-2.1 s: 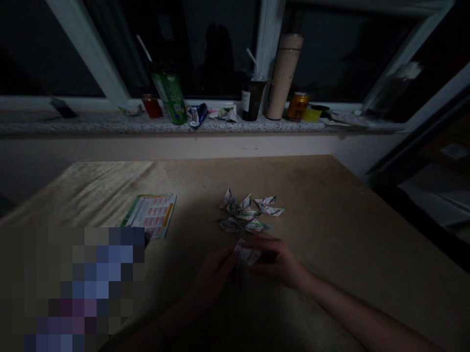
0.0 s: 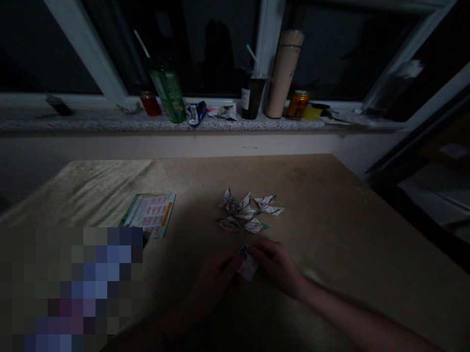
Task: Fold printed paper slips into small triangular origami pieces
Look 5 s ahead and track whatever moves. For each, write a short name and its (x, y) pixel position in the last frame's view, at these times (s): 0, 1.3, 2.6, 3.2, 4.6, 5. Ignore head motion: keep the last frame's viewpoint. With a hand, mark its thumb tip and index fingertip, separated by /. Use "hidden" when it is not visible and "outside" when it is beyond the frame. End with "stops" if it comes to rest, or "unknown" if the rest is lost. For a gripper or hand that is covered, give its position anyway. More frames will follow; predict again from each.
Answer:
right hand: (248, 249)/(247, 260) (250, 246)/(252, 258) (246, 254)/(258, 268) (251, 255)/(255, 267) (247, 252)/(248, 267) (247, 257)/(246, 272)

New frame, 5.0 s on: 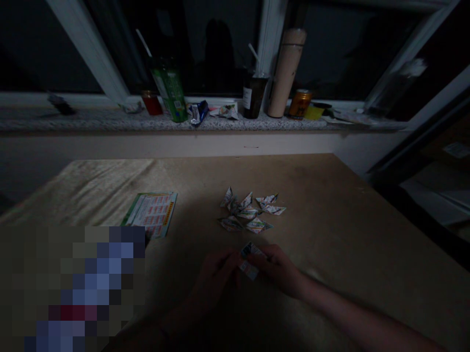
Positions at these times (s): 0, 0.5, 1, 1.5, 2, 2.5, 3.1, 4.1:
folded printed paper slip: (251, 261) (251, 260) (254, 268) (250, 258) (249, 256) (248, 255) (251, 245) (249, 252)
left hand: (240, 252)/(238, 273) (241, 251)/(239, 274) (245, 256)/(242, 279) (239, 250)/(239, 272) (237, 247)/(240, 265) (237, 246)/(240, 264) (242, 258)/(246, 244) (247, 265)/(249, 245)
right hand: (249, 256)/(248, 272) (251, 248)/(250, 266) (249, 251)/(255, 266) (253, 244)/(256, 262) (253, 246)/(266, 264) (251, 251)/(264, 263) (251, 256)/(264, 263) (249, 266)/(256, 270)

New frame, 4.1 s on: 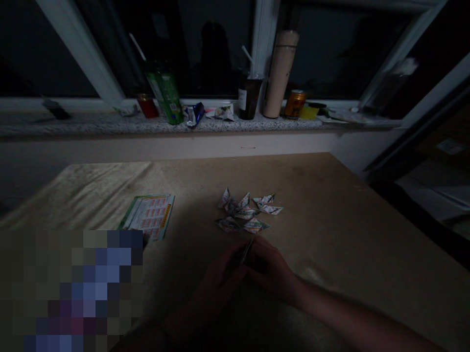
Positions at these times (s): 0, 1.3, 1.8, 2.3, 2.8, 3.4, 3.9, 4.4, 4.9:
folded printed paper slip: (246, 252) (237, 252) (237, 258) (242, 260) (241, 255) (242, 254) (242, 255) (246, 250) (249, 250)
left hand: (244, 266)/(247, 246) (235, 245)/(238, 253) (233, 247)/(235, 253) (240, 252)/(241, 265) (243, 260)/(244, 265) (243, 253)/(243, 270) (244, 254)/(242, 274) (240, 252)/(242, 270) (240, 253)/(240, 272)
right hand: (247, 267)/(254, 270) (245, 264)/(241, 258) (243, 277)/(239, 262) (242, 274)/(241, 255) (243, 254)/(241, 251) (245, 250)/(245, 251) (245, 250)/(244, 257) (251, 246)/(252, 252) (243, 254)/(247, 263)

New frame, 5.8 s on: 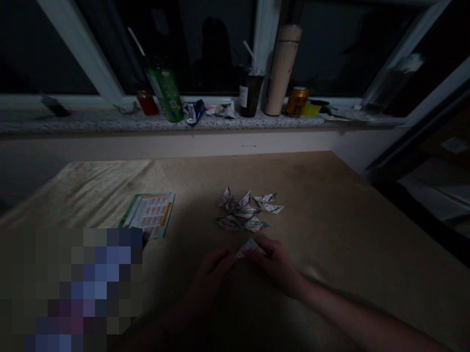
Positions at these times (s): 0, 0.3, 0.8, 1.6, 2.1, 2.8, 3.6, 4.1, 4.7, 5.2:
folded printed paper slip: (250, 249) (250, 249) (250, 249) (241, 248) (237, 250) (245, 250) (245, 249) (245, 248) (242, 252) (242, 254)
left hand: (233, 255)/(233, 258) (234, 256)/(233, 266) (242, 258)/(244, 266) (236, 249)/(236, 261) (242, 252)/(238, 273) (239, 252)/(236, 270) (240, 250)/(239, 270) (236, 248)/(236, 269) (241, 259)/(244, 244) (242, 261)/(246, 247)
right hand: (244, 252)/(246, 258) (244, 252)/(248, 260) (244, 256)/(247, 261) (248, 252)/(258, 265) (246, 254)/(253, 269) (248, 252)/(251, 266) (250, 247)/(261, 269) (254, 244)/(264, 263) (250, 249)/(261, 267) (245, 254)/(243, 266)

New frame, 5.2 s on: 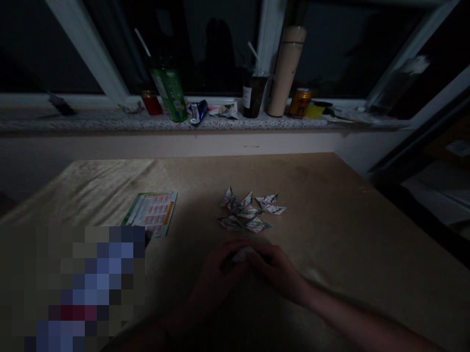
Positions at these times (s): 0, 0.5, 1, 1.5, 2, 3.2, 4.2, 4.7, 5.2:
folded printed paper slip: (244, 254) (248, 259) (251, 261) (252, 252) (248, 249) (243, 247) (243, 248) (244, 256) (247, 266)
left hand: (244, 261)/(248, 247) (242, 255)/(242, 246) (242, 256)/(243, 258) (241, 264)/(247, 244) (249, 267)/(249, 245) (244, 256)/(250, 260) (249, 257)/(249, 262) (252, 265)/(251, 276) (253, 269)/(250, 296)
right hand: (247, 254)/(245, 266) (242, 264)/(253, 279) (240, 269)/(241, 276) (246, 256)/(249, 263) (246, 259)/(247, 248) (252, 258)/(243, 247) (257, 253)/(246, 241) (247, 252)/(252, 267) (244, 255)/(251, 275)

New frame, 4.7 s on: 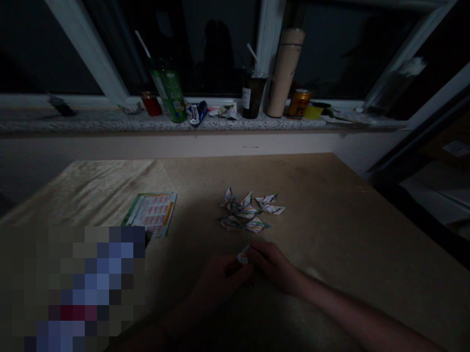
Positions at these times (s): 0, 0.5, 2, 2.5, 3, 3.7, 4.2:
folded printed paper slip: (244, 256) (247, 266) (246, 255) (246, 258) (245, 262) (247, 278) (248, 273)
left hand: (251, 264)/(251, 276) (253, 268)/(250, 296) (237, 257)/(239, 256) (244, 259)/(243, 274) (253, 272)/(242, 296) (240, 264)/(244, 267) (241, 259)/(245, 257)
right hand: (246, 252)/(252, 266) (244, 255)/(251, 274) (242, 268)/(257, 284) (249, 251)/(254, 273) (249, 255)/(256, 270) (245, 261)/(250, 276) (246, 258)/(247, 272)

